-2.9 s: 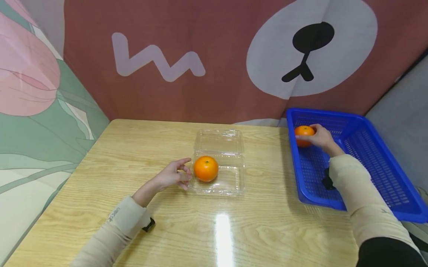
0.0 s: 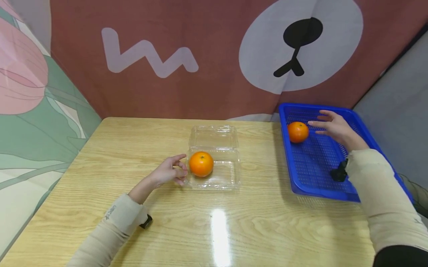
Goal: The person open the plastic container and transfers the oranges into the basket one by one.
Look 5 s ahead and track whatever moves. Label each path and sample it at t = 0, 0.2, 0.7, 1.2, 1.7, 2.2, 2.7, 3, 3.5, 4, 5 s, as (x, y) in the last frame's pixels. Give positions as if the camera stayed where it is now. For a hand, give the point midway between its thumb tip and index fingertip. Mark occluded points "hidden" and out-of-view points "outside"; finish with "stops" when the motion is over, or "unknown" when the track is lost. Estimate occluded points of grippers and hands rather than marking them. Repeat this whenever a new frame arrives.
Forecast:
right hand: (319, 117) (319, 116) (320, 115) (317, 116) (312, 115) (304, 118) (296, 121) (292, 123) (281, 127) (270, 134) (246, 152)

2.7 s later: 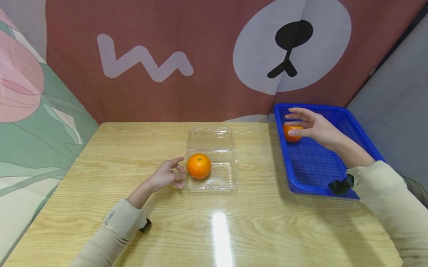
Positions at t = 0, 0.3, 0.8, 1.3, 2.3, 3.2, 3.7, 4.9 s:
right hand: (290, 121) (286, 122) (276, 127) (264, 134) (242, 153) (225, 159) (221, 160) (208, 164)

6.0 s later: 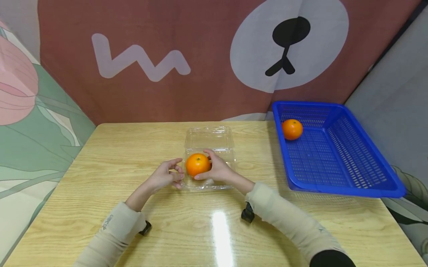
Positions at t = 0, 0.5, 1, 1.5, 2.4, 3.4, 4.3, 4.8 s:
large orange: (198, 166) (198, 166) (198, 166) (198, 165) (200, 162) (204, 158) (206, 152) (208, 149)
right hand: (200, 164) (199, 166) (200, 166) (200, 166) (201, 161) (204, 158) (207, 152) (208, 148)

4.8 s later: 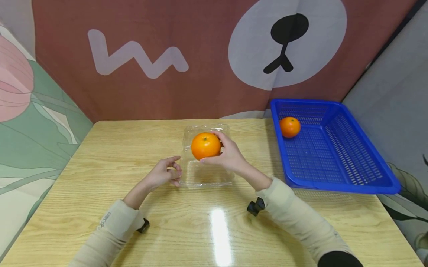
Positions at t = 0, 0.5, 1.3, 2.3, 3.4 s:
large orange: (206, 147) (207, 144) (213, 137) (233, 124) (257, 115)
right hand: (206, 146) (207, 143) (214, 136) (233, 123) (257, 113)

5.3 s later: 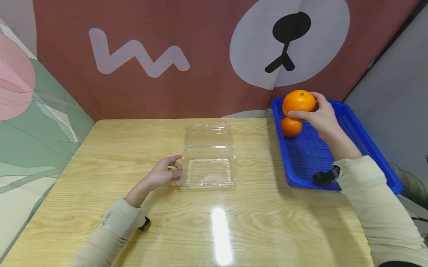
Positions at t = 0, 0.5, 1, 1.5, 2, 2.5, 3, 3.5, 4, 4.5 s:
large orange: (299, 105) (308, 107) (315, 107) (320, 106) (325, 108) (326, 111) (323, 117) (320, 121) (318, 126) (316, 130)
right hand: (300, 101) (310, 102) (317, 102) (322, 101) (328, 103) (329, 106) unknown

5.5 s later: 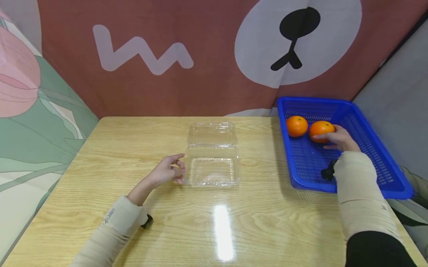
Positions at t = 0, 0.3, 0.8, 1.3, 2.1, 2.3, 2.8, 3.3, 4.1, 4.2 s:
right hand: (326, 131) (325, 131) (326, 130) (331, 126) (338, 122) (340, 121) (340, 118) (339, 114) (334, 110) (332, 110)

